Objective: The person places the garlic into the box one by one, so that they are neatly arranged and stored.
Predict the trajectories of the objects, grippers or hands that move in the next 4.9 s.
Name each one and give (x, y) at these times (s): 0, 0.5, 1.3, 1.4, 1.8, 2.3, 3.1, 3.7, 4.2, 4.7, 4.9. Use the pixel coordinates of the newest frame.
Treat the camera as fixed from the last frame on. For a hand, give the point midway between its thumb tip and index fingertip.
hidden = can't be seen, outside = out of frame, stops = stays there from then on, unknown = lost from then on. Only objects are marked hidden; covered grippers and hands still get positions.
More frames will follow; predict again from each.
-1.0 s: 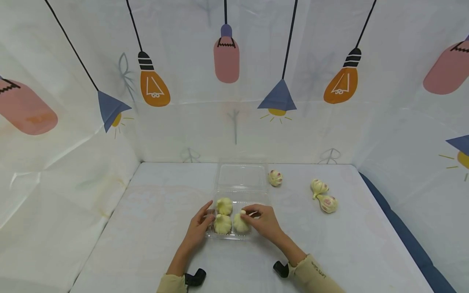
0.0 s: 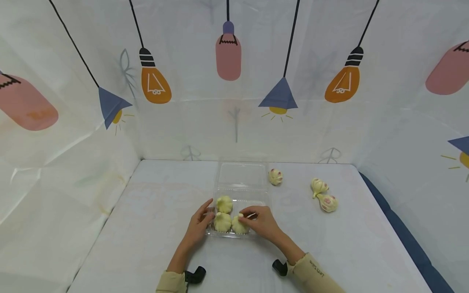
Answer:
right hand: (239, 220) (238, 221) (238, 221) (238, 221) (239, 220) (247, 211) (277, 179) (288, 162) (288, 165) (284, 171) (284, 172)

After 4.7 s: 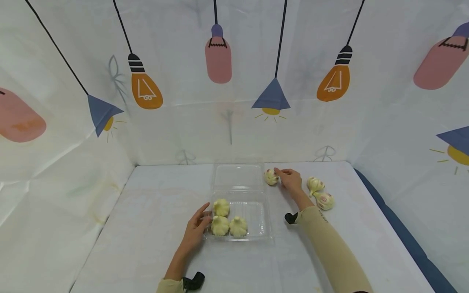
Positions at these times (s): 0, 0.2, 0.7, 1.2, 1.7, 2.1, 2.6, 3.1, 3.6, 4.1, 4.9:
white garlic bulb: (271, 177) (271, 177) (271, 177) (271, 177) (272, 178) (273, 178) (274, 182) (272, 180) (275, 179) (270, 181) (253, 191)
right hand: (280, 171) (280, 172) (277, 171) (274, 172) (275, 171) (275, 176) (276, 177) (276, 174) (278, 172) (272, 173) (254, 185)

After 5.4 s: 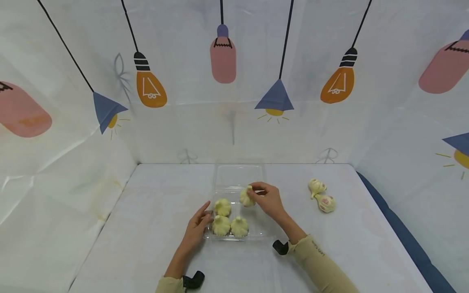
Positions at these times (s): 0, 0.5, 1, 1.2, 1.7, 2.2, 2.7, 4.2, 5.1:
white garlic bulb: (247, 197) (241, 202) (240, 205) stops
right hand: (248, 192) (243, 197) (241, 200) (240, 201) (240, 202) (239, 203) (240, 203) (245, 200) (270, 197)

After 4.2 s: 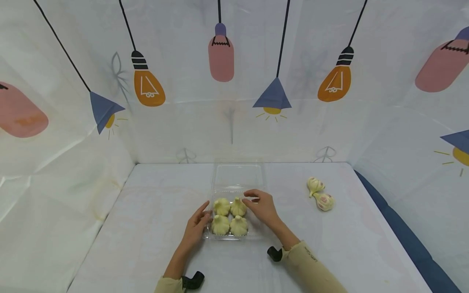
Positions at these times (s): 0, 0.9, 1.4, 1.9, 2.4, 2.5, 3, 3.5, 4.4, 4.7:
purple-tinged garlic bulb: (325, 202) (325, 202) (325, 202) (325, 202) (325, 202) (325, 202) (325, 201) (325, 201) (305, 201) (296, 201)
right hand: (243, 199) (269, 196) (288, 192) (315, 190) (326, 191) (327, 193) (327, 196) (328, 199) (309, 195) (300, 195)

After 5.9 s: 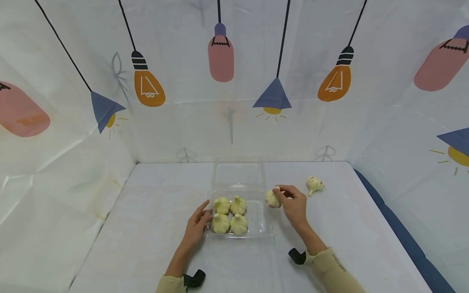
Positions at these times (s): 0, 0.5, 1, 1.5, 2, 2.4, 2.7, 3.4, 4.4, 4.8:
purple-tinged garlic bulb: (273, 198) (267, 198) (260, 199) (258, 201) stops
right hand: (277, 190) (271, 191) (263, 193) (260, 195) (260, 196) stops

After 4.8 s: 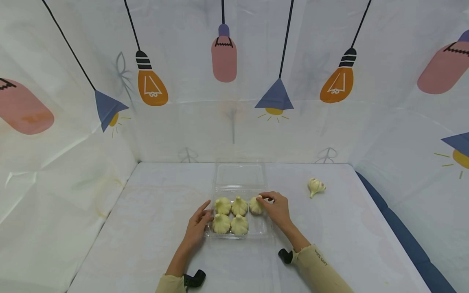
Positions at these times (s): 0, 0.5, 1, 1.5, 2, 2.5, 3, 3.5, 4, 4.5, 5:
right hand: (259, 199) (259, 199) (259, 199) (260, 199) (263, 197) (269, 197) (276, 197) (284, 196) (294, 195) (306, 195) (313, 197)

